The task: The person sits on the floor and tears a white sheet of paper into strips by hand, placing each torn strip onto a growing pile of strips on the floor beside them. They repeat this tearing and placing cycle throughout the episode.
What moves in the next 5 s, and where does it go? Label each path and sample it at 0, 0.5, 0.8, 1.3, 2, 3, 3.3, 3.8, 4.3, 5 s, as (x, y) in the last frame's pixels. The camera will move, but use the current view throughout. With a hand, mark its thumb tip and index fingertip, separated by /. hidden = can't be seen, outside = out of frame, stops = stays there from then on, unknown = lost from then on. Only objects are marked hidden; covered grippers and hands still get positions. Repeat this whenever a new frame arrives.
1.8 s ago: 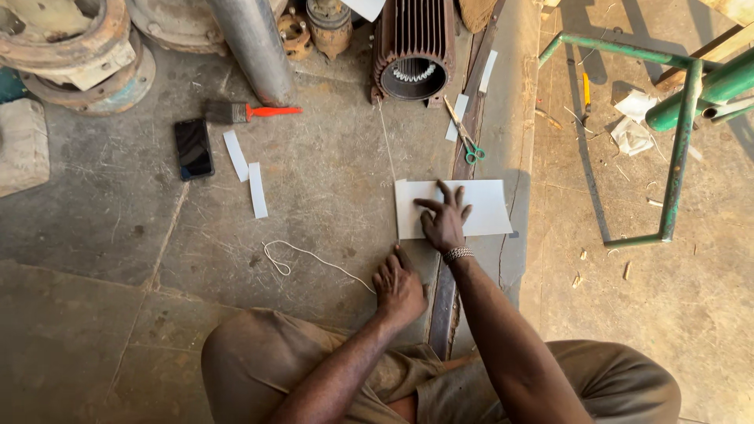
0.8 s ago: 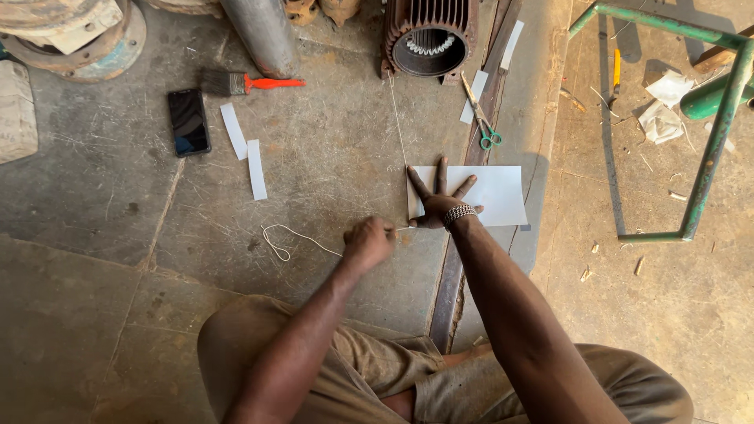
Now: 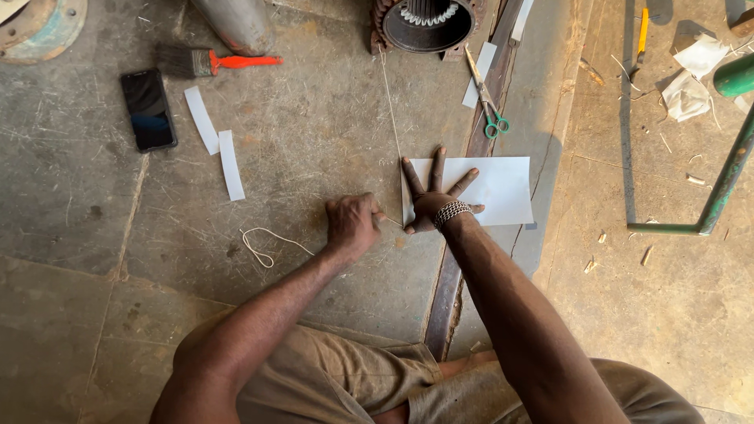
white paper sheet: (470, 191) (471, 189) (468, 182) (456, 185) (440, 179) (447, 179) stops
white string: (312, 253) (239, 138) (242, 168) stops
white paper strip: hidden hidden (382, 186) (228, 136) stops
left hand: (377, 216)/(374, 209) (323, 158)/(329, 118) (388, 238)/(383, 179) (398, 192)/(384, 164) (377, 192)/(374, 166) (394, 208)/(393, 183) (393, 207)/(391, 181) (392, 209)/(392, 182) (392, 211)/(393, 183) (391, 216)/(337, 162)
right hand: (405, 236)/(403, 161) (405, 234)/(402, 161) (398, 232)/(421, 147) (401, 210)/(414, 157) (400, 211)/(397, 166) (394, 207)/(408, 164) (394, 211)/(408, 162) (399, 213)/(408, 162) (397, 220)/(407, 162) (391, 221)/(412, 140)

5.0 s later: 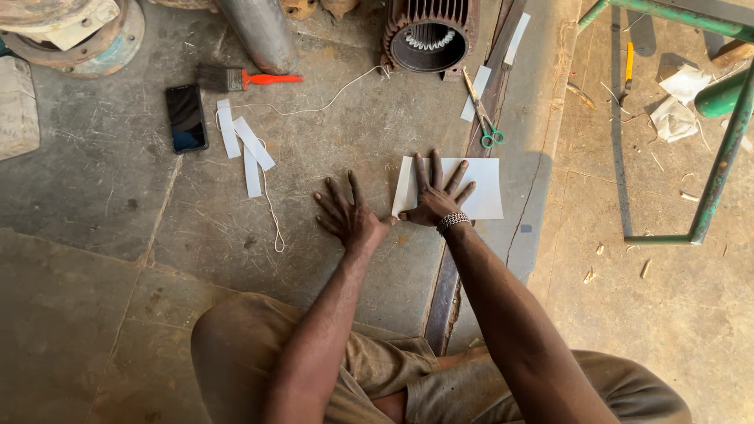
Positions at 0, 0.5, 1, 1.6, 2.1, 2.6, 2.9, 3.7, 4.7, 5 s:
white paper sheet: (449, 188) (447, 191) (447, 192) (446, 193) (444, 192) (442, 191) (443, 189) (448, 194) (463, 195) (463, 192)
white string: (263, 168) (263, 168) (263, 168) (263, 168) (263, 168) (263, 168) (263, 168) (307, 113) (362, 260) (363, 259)
left hand: (396, 223)/(349, 171) (388, 209)/(351, 150) (394, 195)/(347, 133) (388, 161)/(342, 102) (390, 166)/(376, 95) (384, 193)/(382, 124) (387, 218)/(379, 145) (302, 119)/(306, 112) (430, 280)/(402, 251) (434, 281)/(401, 239)
right hand: (397, 227)/(417, 153) (396, 230)/(415, 158) (396, 230)/(415, 160) (399, 233)/(415, 165) (397, 230)/(412, 162) (393, 229)/(410, 161) (393, 226)/(411, 158) (401, 231)/(417, 161) (409, 201)/(441, 179) (407, 209)/(415, 171)

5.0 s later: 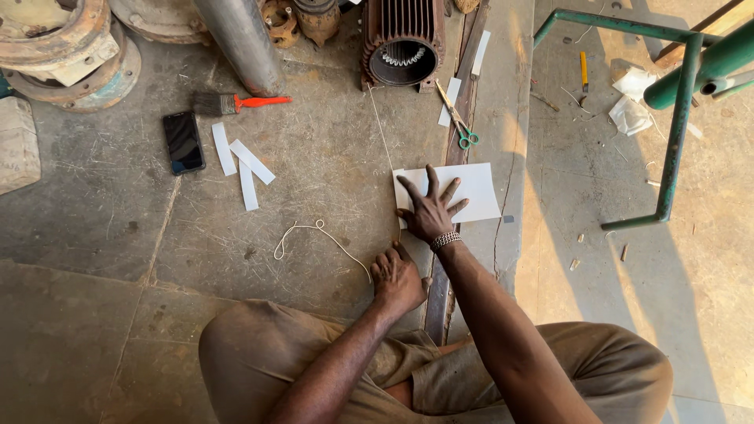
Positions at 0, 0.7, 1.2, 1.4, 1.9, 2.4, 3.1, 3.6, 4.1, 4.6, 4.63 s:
white paper sheet: (448, 194) (447, 198) (448, 200) (448, 201) (448, 198) (442, 191) (443, 198) (442, 200) (444, 204) stops
white string: (359, 261) (328, 234) (329, 238) (329, 237) (320, 185) (305, 193) stops
white paper strip: hidden hidden hidden hidden hidden (400, 204) (400, 204) (406, 212) (407, 201) (311, 151) (281, 150)
left hand: (429, 282)/(393, 244) (377, 234)/(367, 230) (378, 227)/(370, 224) (375, 218)/(371, 217) (319, 207)/(312, 203) (400, 297)/(391, 248) (414, 270)/(401, 226) (411, 267)/(401, 224) (400, 222)/(379, 205) (337, 189)/(307, 151) (348, 203)/(324, 162)
right hand: (396, 215)/(401, 179) (401, 235)/(393, 180) (404, 238)/(397, 179) (403, 239)/(395, 183) (404, 235)/(396, 177) (396, 231)/(403, 172) (399, 232)/(401, 187) (401, 239)/(408, 192) (408, 240)/(410, 200) stops

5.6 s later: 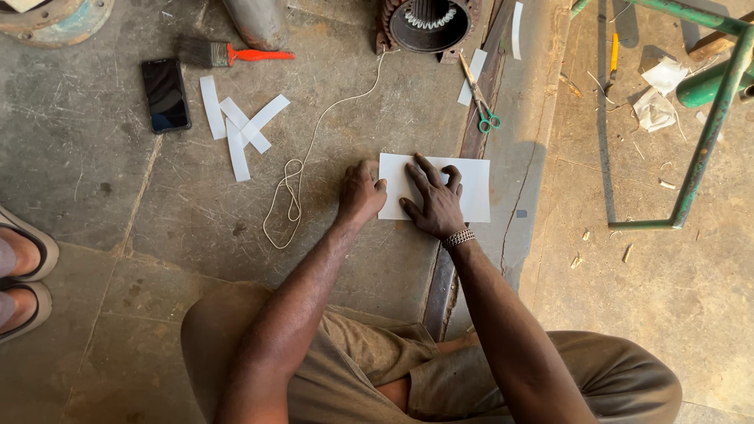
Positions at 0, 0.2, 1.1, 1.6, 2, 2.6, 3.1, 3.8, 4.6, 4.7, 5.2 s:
left hand: (387, 179)/(377, 159) (388, 184)/(379, 168) (399, 197)/(399, 168) (393, 203)/(395, 180) (393, 202)/(393, 179) (393, 203)/(391, 179) (392, 205)/(392, 180) (392, 204)/(392, 180) (379, 203)/(329, 146) stops
right hand: (404, 204)/(411, 166) (401, 203)/(411, 171) (398, 209)/(397, 165) (397, 197)/(407, 170) (392, 199)/(409, 150) (392, 211)/(407, 149) (394, 209)/(408, 148) (394, 217)/(407, 144) (386, 219)/(406, 145) stops

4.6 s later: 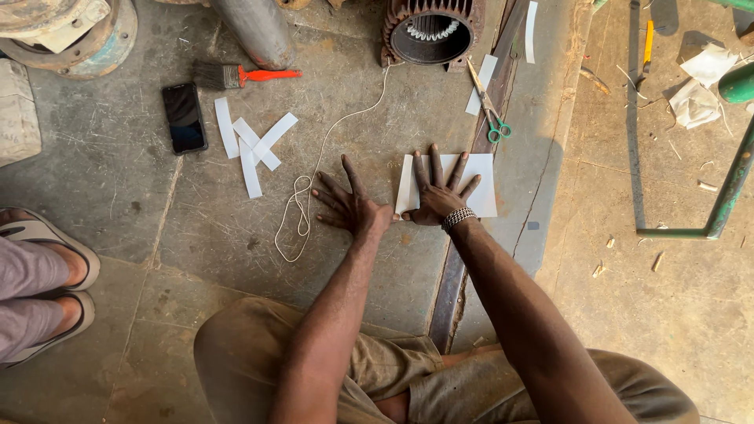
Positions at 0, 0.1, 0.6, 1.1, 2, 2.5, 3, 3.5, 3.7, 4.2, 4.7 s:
left hand: (390, 211)/(340, 158) (391, 211)/(338, 157) (394, 210)/(338, 156) (396, 211)/(336, 159) (393, 198)/(335, 145) (397, 181)/(334, 128) (403, 156)/(336, 106) (396, 150)/(334, 98) (394, 141)/(337, 85) (393, 165)/(383, 94) (399, 212)/(375, 138)

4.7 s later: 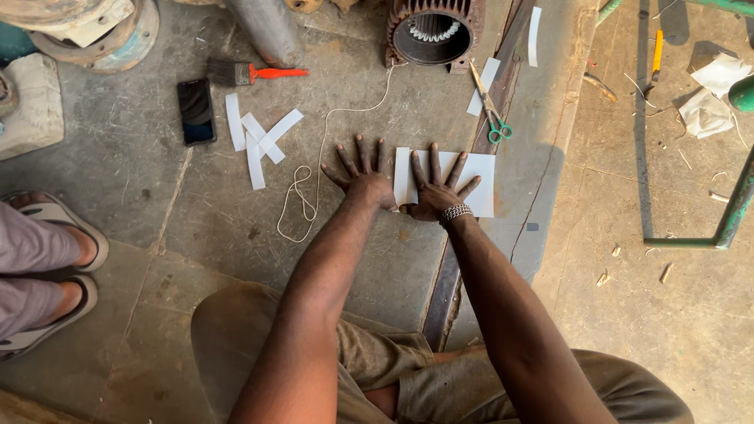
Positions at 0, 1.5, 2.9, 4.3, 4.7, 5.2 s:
white paper sheet: (444, 184) (449, 180) (466, 184) stops
white string: (318, 168) (329, 166) (377, 256) (342, 188) (330, 200) (331, 186)
left hand: (400, 211)/(379, 138) (335, 142)/(334, 140) (443, 278)/(410, 230) (342, 128)/(329, 133) (320, 250)/(304, 250) (425, 248)/(419, 192)
right hand: (399, 216)/(414, 154) (407, 212)/(423, 163) (418, 208)/(416, 165) (419, 232)/(415, 166) (419, 227)/(414, 161) (419, 223)/(426, 153)

